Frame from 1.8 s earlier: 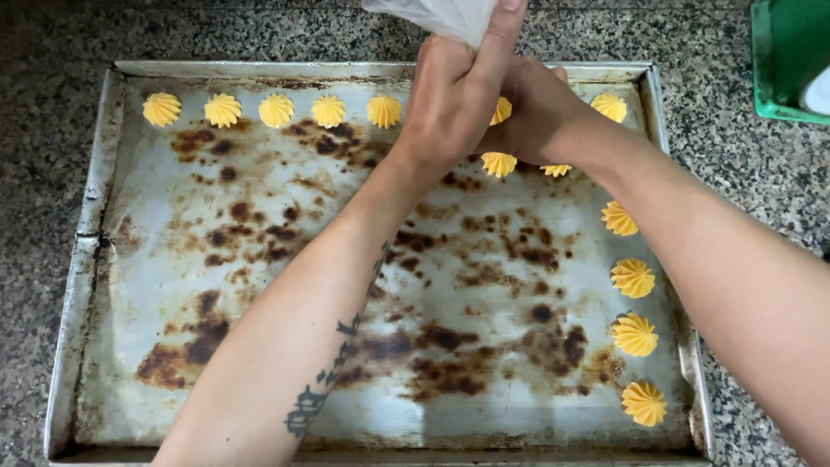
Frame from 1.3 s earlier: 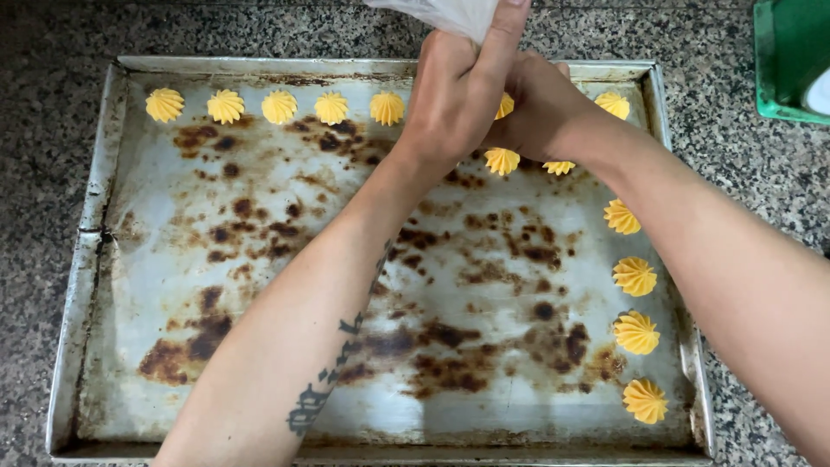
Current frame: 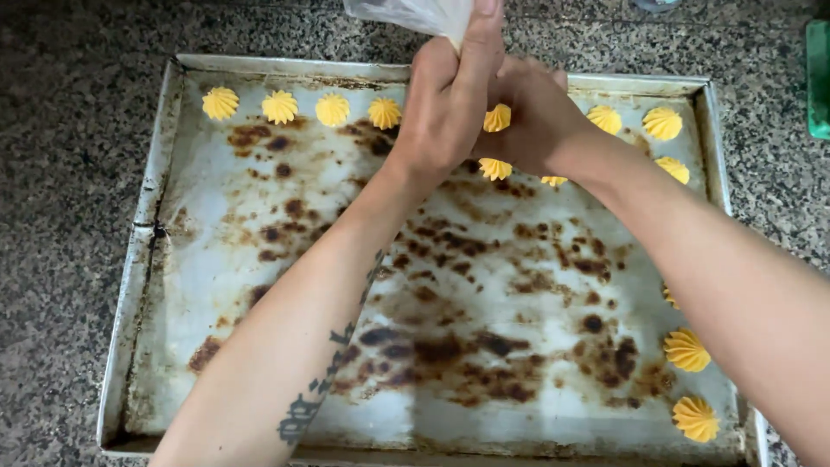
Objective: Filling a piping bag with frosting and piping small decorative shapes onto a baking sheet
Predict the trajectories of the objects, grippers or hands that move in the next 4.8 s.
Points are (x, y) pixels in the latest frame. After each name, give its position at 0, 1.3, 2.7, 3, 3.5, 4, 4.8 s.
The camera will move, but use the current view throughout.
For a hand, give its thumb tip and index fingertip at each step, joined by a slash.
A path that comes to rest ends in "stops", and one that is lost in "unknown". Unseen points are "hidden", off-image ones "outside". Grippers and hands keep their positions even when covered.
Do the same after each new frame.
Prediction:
clear plastic piping bag with metal nozzle: (441, 29) (451, 32) outside outside outside outside outside
left hand: (494, 7)/(472, 81) (502, 14)/(453, 74) outside outside outside outside outside
right hand: (462, 143)/(469, 131) (472, 134)/(471, 123) (525, 241)/(495, 231) outside outside outside outside

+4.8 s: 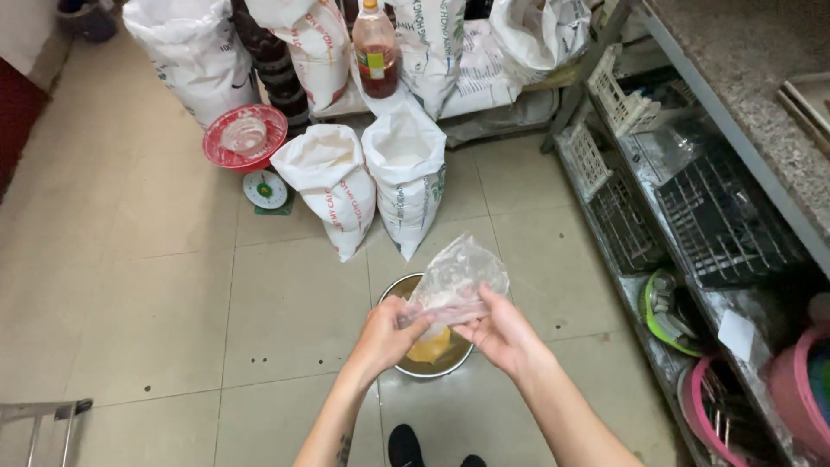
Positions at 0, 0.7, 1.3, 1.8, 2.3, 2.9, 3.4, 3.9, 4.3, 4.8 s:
clear plastic piping bag with metal nozzle: (451, 292) (435, 313) (453, 300) (465, 318) (471, 318) (475, 331) (494, 321) (503, 332) stops
white plastic dough scraper: hidden hidden hidden (404, 322) (404, 322) (404, 322) (404, 322) (414, 307) (419, 308) (422, 306)
left hand: (434, 322)/(422, 309) (387, 290)/(421, 295) (425, 284)/(439, 279) (440, 310)/(444, 308) (445, 318)/(443, 313) (465, 297)/(468, 295) (367, 321)/(357, 312) (401, 304)/(398, 295) (404, 308)/(406, 306) (416, 326)/(427, 317)
right hand: (482, 282)/(464, 292) (494, 290)/(472, 285) (444, 328)/(442, 315) (430, 320)/(430, 294) (430, 326)/(432, 305) (448, 336)/(449, 310) (465, 321)/(472, 308) (483, 328)/(487, 327) (484, 330)/(487, 327) (478, 328)/(482, 331)

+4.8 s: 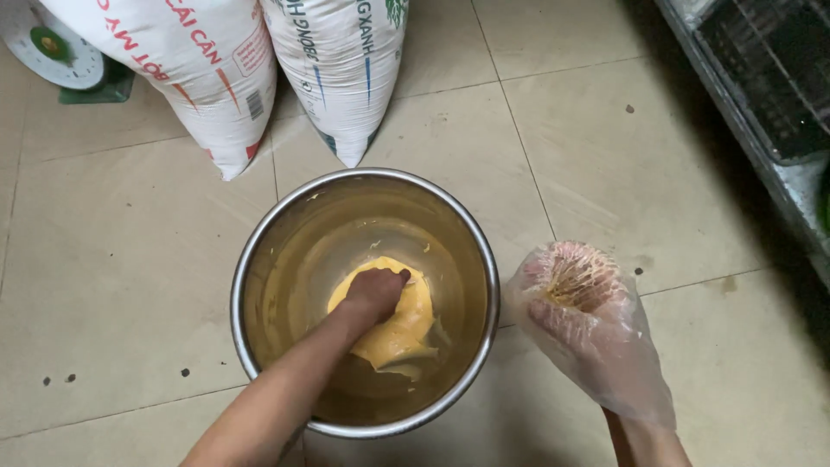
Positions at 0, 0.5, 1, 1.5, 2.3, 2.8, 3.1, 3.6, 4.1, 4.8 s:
clear plastic piping bag with metal nozzle: (581, 309) (581, 308) (575, 301) (582, 305) (605, 281) (443, 293) (453, 300) (466, 300) (547, 340) (508, 321)
white plastic dough scraper: (380, 250) (384, 245) (389, 240) (412, 286) (420, 317) hidden hidden (617, 358) hidden (414, 296)
left hand: (378, 287)/(398, 270) (391, 288)/(401, 283) (371, 263)/(374, 260) (399, 288)/(406, 274) (407, 308)/(422, 298) (287, 247)/(340, 206) (326, 277)/(383, 240) (348, 297)/(416, 251) (358, 431)/(422, 353) (308, 254)/(338, 232)
right hand: (518, 295)/(528, 301) (518, 278)/(531, 311) (516, 294)/(527, 298) (514, 284)/(540, 307) (550, 281)/(555, 264) (370, 285)/(391, 237) (372, 279)/(386, 248) (377, 286)/(398, 243) (419, 258)/(411, 259) (479, 265)/(445, 290)

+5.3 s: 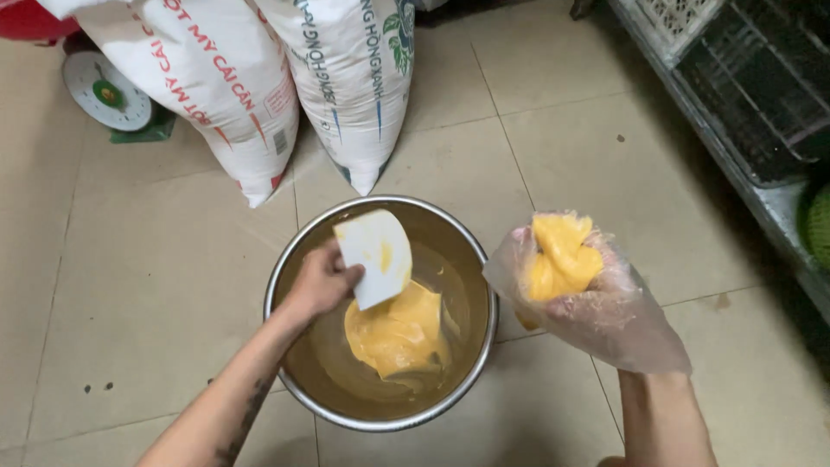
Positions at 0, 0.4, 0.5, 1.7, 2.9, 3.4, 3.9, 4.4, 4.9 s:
clear plastic piping bag with metal nozzle: (573, 282) (587, 284) (601, 287) (541, 277) (518, 355) (553, 318) (608, 301) (612, 301) (579, 282)
white plastic dough scraper: (375, 257) (410, 288) (418, 301) (389, 263) (432, 369) (325, 204) (416, 297) (417, 355) (418, 333)
left hand: (359, 270)/(365, 253) (389, 303)/(400, 292) (399, 307)/(412, 303) (371, 263)/(383, 253) (388, 376)/(408, 354) (282, 233)/(310, 208) (388, 311)/(399, 302) (410, 349)/(413, 344) (407, 329)/(411, 319)
right hand: (561, 231)/(535, 227) (569, 280)/(558, 252) (596, 242)/(592, 240) (485, 284)/(483, 253) (458, 329)/(432, 312) (553, 267)/(493, 275) (607, 246)/(577, 242) (620, 262)/(590, 240) (584, 243)/(557, 229)

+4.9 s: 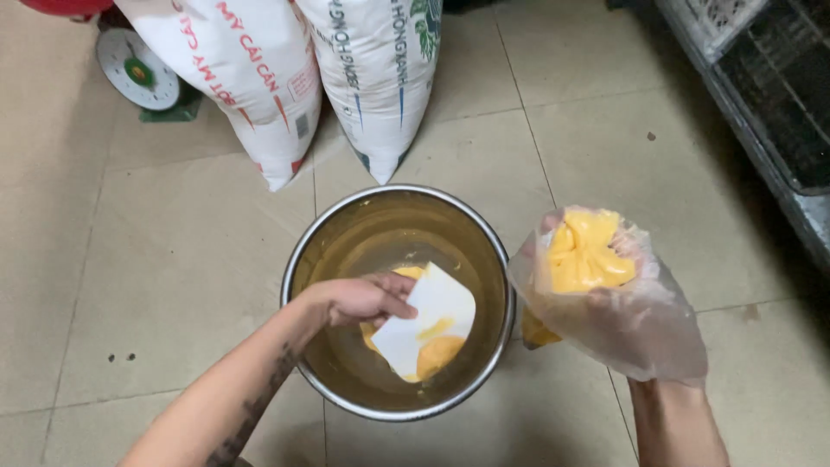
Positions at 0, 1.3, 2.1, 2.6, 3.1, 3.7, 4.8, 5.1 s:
clear plastic piping bag with metal nozzle: (594, 279) (513, 353) (616, 289) (451, 260) (414, 258) (431, 226) (424, 254) (406, 214)
white plastic dough scraper: (425, 322) (397, 299) (356, 276) (347, 297) stops
left hand: (415, 317)/(420, 307) (349, 299)/(377, 272) (354, 284)/(358, 282) (387, 201)/(422, 239) (332, 197)/(332, 217) (389, 206)/(388, 206) (418, 244)/(409, 247) (370, 251)/(388, 203)
right hand: (602, 239)/(574, 223) (507, 295)/(447, 306) (589, 327)/(609, 204) (413, 313)/(461, 175) (408, 279)/(412, 269) (412, 200)/(409, 179) (389, 262)/(389, 244) (366, 204)/(367, 185)

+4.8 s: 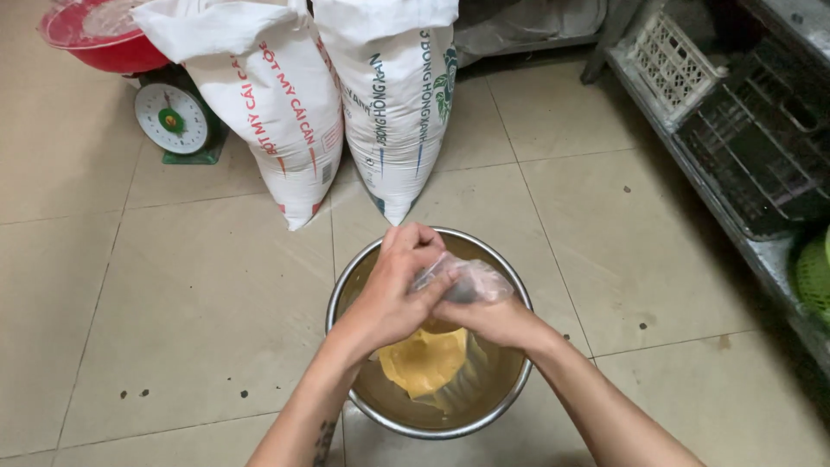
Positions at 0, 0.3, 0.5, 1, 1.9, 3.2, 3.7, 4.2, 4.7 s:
clear plastic piping bag with metal nozzle: (456, 285) (446, 251) (448, 220) (505, 247) (459, 295) (406, 300) (412, 306) (310, 272) outside
left hand: (455, 277)/(445, 279) (416, 282)/(427, 242) (447, 258)/(463, 234) (496, 290)/(500, 286) (479, 279)/(482, 226) (413, 305)/(409, 307) (419, 307)/(412, 306) (238, 225)/(295, 229) outside
right hand: (424, 293)/(421, 277) (419, 242)/(411, 227) (410, 196)/(411, 217) (511, 159)/(497, 212) (468, 226)/(461, 263) (577, 297)/(563, 292) (578, 297)/(566, 291) (584, 326)/(568, 318) outside

